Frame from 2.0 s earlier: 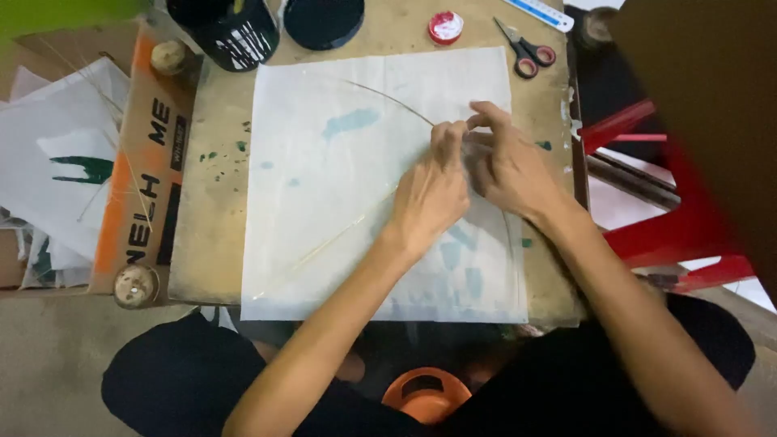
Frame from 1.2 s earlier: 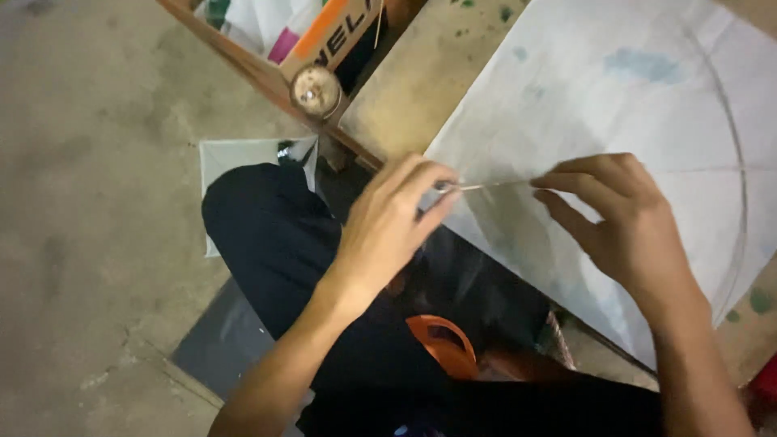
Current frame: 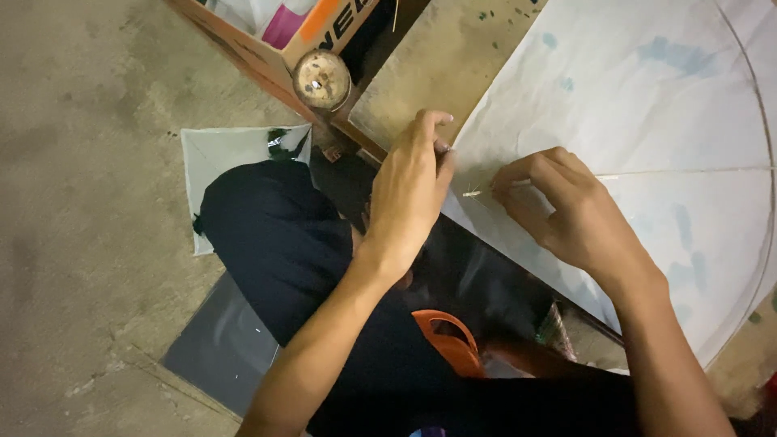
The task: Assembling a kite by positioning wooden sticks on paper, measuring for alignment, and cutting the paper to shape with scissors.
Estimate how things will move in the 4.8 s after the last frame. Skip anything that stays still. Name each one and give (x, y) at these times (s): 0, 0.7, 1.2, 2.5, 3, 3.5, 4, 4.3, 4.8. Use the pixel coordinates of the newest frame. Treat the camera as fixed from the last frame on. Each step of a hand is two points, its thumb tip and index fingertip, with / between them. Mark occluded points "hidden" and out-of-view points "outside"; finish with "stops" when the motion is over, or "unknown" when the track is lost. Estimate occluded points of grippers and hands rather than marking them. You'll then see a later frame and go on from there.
white kite paper sheet: (649, 164) (644, 160) (633, 155) (633, 155) (633, 155) (633, 155) (633, 155) (621, 156) (617, 157)
bamboo kite frame (straight spine with curved bow): (662, 172) (660, 168) (704, 169) (649, 157) (649, 157) (634, 154) (645, 157) (642, 156) (629, 158)
left hand: (449, 158)/(449, 124) (455, 142)/(451, 115) (465, 133)/(467, 114) (536, 229)/(531, 204) (544, 221)/(542, 207) (461, 172)/(468, 156) (459, 175)/(469, 163) (458, 174)/(468, 162) (447, 179)/(466, 158)
right hand: (500, 198)/(500, 192) (503, 190)/(499, 178) (511, 188)/(509, 164) (553, 206)/(542, 194) (570, 195)/(559, 182) (497, 172)/(496, 159) (488, 178)/(489, 170) (487, 181)/(487, 174) (484, 181)/(481, 181)

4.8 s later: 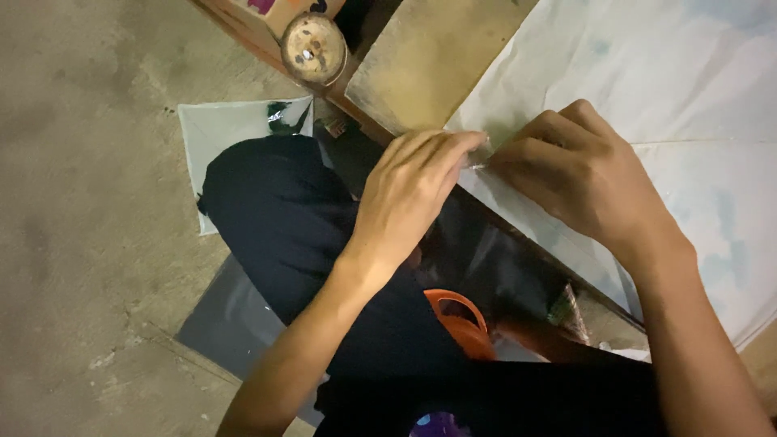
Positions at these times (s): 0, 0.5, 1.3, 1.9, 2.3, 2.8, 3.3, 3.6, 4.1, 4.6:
white kite paper sheet: (656, 134) (660, 137) (653, 139) (649, 143) (643, 147) (644, 145) (649, 144) (650, 143) (660, 132) (668, 136)
left hand: (456, 163)/(479, 140) (472, 163)/(483, 142) (473, 165)/(484, 139) (466, 155)/(465, 164) (472, 199)/(469, 181) (483, 198)/(505, 158) (487, 206)/(514, 152) (497, 208)/(526, 164) (520, 210)/(556, 160) (548, 217)/(567, 162)
right hand: (499, 165)/(496, 165) (498, 167)/(494, 163) (502, 163)/(499, 166) (485, 168)/(492, 168) (508, 200)/(492, 173) (542, 189)/(528, 152) (537, 206)/(538, 152) (529, 200)/(544, 150) outside outside

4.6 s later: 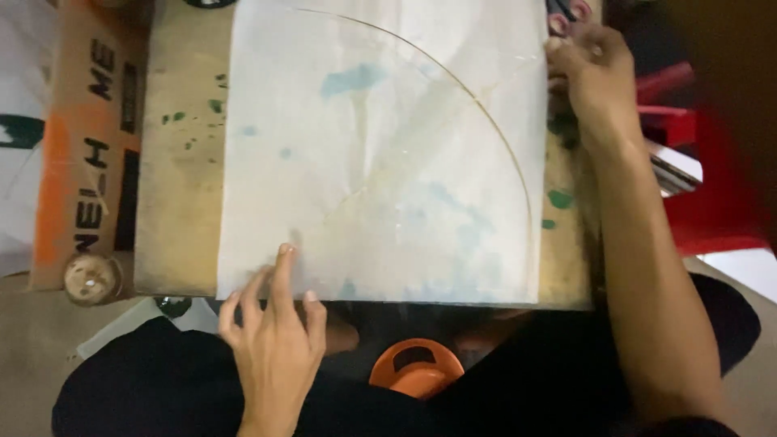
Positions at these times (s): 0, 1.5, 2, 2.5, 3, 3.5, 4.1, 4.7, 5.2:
white kite paper sheet: (386, 146) (386, 146) (386, 146) (386, 146) (390, 162) (402, 158) (393, 160) (393, 153) (395, 152)
left hand: (309, 292)/(289, 250) (293, 317)/(274, 283) (287, 316)/(281, 295) (210, 274)/(188, 240) (210, 221)/(184, 156) (251, 217)/(198, 164) (262, 188)/(202, 167) (230, 196)/(182, 175) (222, 194)/(183, 167)
right hand: (552, 43)/(574, 30) (209, 223)/(228, 164) (223, 206)/(246, 144) (224, 205)/(249, 137) (274, 178)/(269, 123) (285, 157)/(268, 104) (284, 166)/(272, 105) (279, 162)/(253, 113) (257, 179)/(239, 132)

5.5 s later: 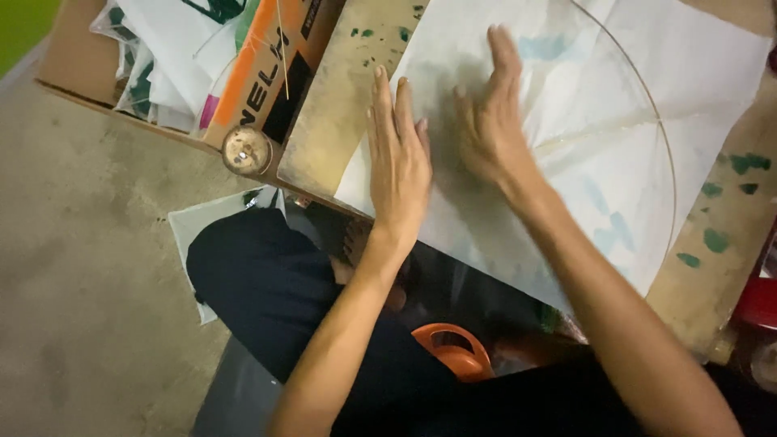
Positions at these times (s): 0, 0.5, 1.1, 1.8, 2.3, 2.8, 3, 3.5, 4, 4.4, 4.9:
white kite paper sheet: (546, 140) (551, 134) (564, 134) (565, 137) (563, 132) (553, 135) (550, 135) (545, 134) (537, 133) (523, 136) (543, 136)
bamboo kite frame (straight spine with curved bow): (561, 140) (567, 138) (583, 133) (584, 138) (585, 136) (577, 138) (572, 143) (572, 139) (558, 146) (550, 146) (572, 146)
left hand: (423, 118)/(405, 80) (475, 96)/(463, 49) (521, 98)/(513, 48) (545, 93)/(550, 43) (568, 92)/(590, 38) (592, 98)/(600, 41) (590, 107)/(587, 48) (630, 120)/(633, 53) (654, 125)/(665, 53) (663, 127)/(698, 46) (721, 128)/(729, 118)
right hand: (461, 88)/(492, 36) (492, 80)/(508, 27) (524, 91)/(555, 24) (582, 67)/(603, 11) (626, 70)/(631, 14) (626, 83)/(653, 32) (653, 64)/(712, 8) (696, 62)/(758, 10) (711, 77)/(770, 18) (727, 75)/outside (750, 104)/outside

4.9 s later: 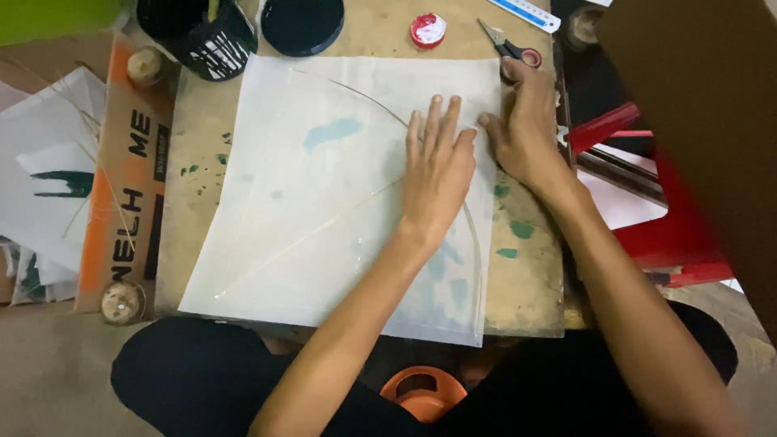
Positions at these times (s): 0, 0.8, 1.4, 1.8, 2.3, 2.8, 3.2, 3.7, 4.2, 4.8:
left hand: (468, 145)/(469, 136) (475, 154)/(477, 128) (486, 148)/(486, 122) (471, 166)/(478, 142) (468, 163)/(474, 144) (468, 165)/(471, 149) (457, 163)/(466, 138) (433, 162)/(435, 119) (424, 166)/(430, 132) (412, 163)/(416, 129)
right hand: (486, 117)/(509, 66) (487, 119)/(507, 69) (492, 121)/(515, 64) (509, 140)/(507, 87) (516, 142)/(519, 79) (513, 145)/(513, 84) (521, 114)/(531, 62) (483, 83)/(475, 44) (458, 55)/(468, 29) (450, 67)/(442, 38)

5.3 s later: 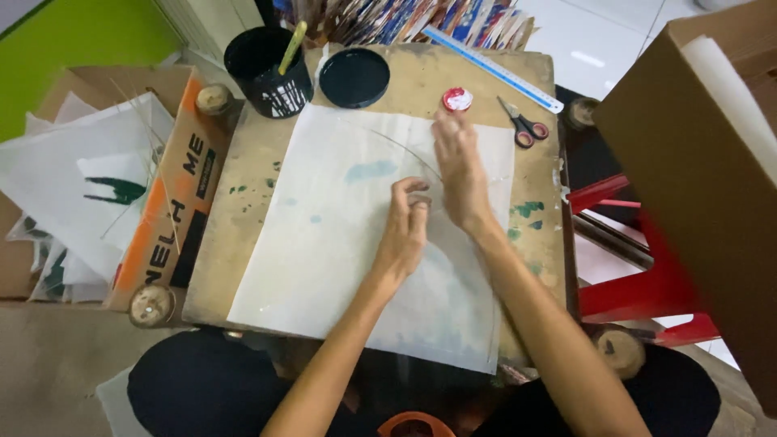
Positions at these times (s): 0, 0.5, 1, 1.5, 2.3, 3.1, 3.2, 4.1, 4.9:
left hand: (419, 203)/(422, 181) (387, 192)/(390, 172) (370, 194)/(354, 157) (354, 201)/(342, 161) (317, 216)/(308, 174) (267, 244)/(264, 194) (265, 245)/(263, 197) (246, 263)/(214, 230) (242, 262)/(210, 241)
right hand: (465, 132)/(460, 106) (428, 146)/(430, 120) (398, 161)/(402, 129) (383, 167)/(384, 136) (360, 181)/(364, 148) (315, 207)/(325, 171) (307, 210)/(317, 171) (279, 254)/(269, 209) (256, 250)/(249, 214)

